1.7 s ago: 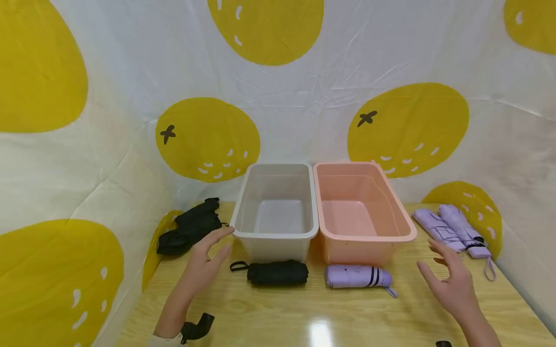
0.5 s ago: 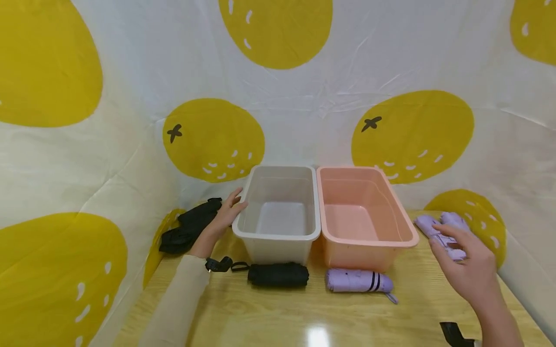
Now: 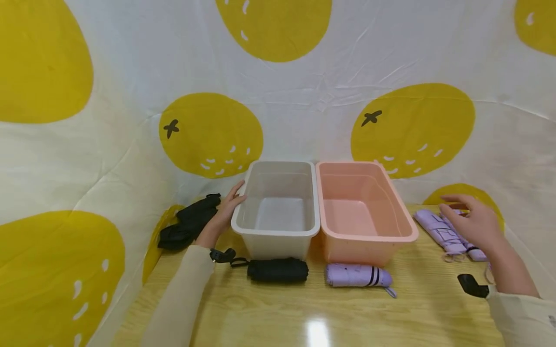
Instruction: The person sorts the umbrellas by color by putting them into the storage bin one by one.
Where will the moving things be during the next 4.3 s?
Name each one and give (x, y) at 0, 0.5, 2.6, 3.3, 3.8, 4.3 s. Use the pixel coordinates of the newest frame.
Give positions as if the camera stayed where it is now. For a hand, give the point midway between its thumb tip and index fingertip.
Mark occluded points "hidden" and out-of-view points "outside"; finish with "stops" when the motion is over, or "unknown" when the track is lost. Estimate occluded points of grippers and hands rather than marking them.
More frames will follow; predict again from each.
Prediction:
lilac folded umbrella: (440, 231) (440, 231) hidden (425, 216) (420, 194) (396, 180)

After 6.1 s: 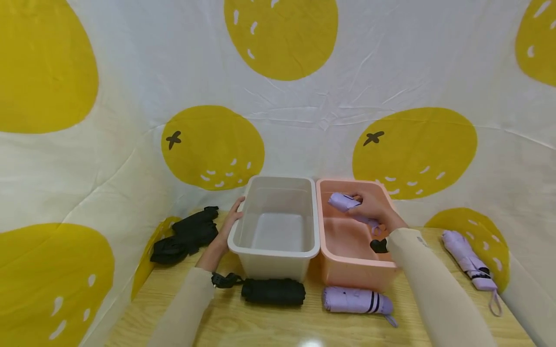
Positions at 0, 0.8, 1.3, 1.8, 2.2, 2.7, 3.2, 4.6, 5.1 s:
lilac folded umbrella: (354, 209) (348, 213) (350, 217) (348, 229) stops
lilac folded umbrella with black bands: (468, 258) (468, 258) (468, 258) (468, 258) (468, 258) (468, 258) (468, 258) (468, 258) (483, 262)
right hand: (346, 203) (342, 214) (342, 216) (343, 217) (341, 209) (345, 189) (383, 180) (468, 244) (464, 251)

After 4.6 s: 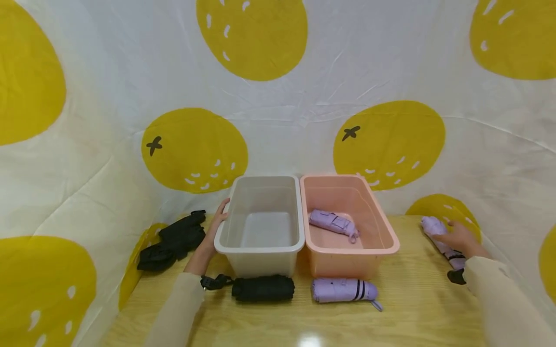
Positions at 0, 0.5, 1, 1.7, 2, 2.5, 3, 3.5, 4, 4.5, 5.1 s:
lilac folded umbrella with black bands: (444, 241) (440, 241) (429, 239) (417, 245) (418, 236) (422, 209) (398, 184) (367, 182) (347, 185) (342, 191) (337, 199)
right hand: (444, 229) (440, 236) (425, 239) (414, 237) (414, 229) (417, 198) (392, 174) (358, 175) (337, 179) (330, 186) (327, 198)

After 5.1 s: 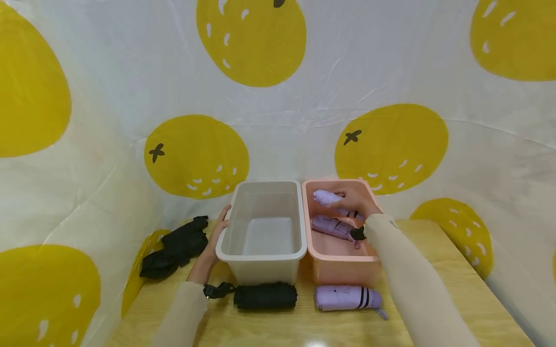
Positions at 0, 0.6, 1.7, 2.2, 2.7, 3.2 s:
lilac folded umbrella with black bands: (338, 203) (337, 207) (334, 215) stops
right hand: (329, 202) (329, 207) (327, 216) (329, 214) (330, 198) unknown

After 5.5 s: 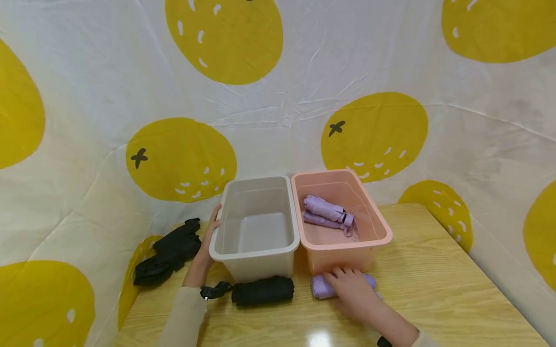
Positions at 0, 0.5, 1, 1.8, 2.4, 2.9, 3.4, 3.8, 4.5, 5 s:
lilac striped umbrella in sleeve: (343, 284) (345, 289) (355, 293) (394, 288) (409, 266) (412, 251) (409, 249) (407, 244) (391, 191) (347, 180)
right hand: (328, 291) (330, 295) (342, 297) (382, 289) (401, 263) (397, 242) (396, 237) (398, 230) (382, 180) (335, 172)

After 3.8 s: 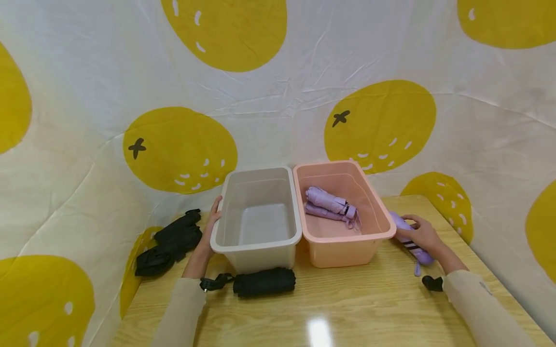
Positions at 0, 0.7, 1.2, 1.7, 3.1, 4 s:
lilac striped umbrella in sleeve: (410, 238) (396, 186) (351, 174) (335, 178) (334, 191) (334, 193)
right hand: (401, 224) (387, 173) (339, 166) (321, 170) (325, 188) (324, 180)

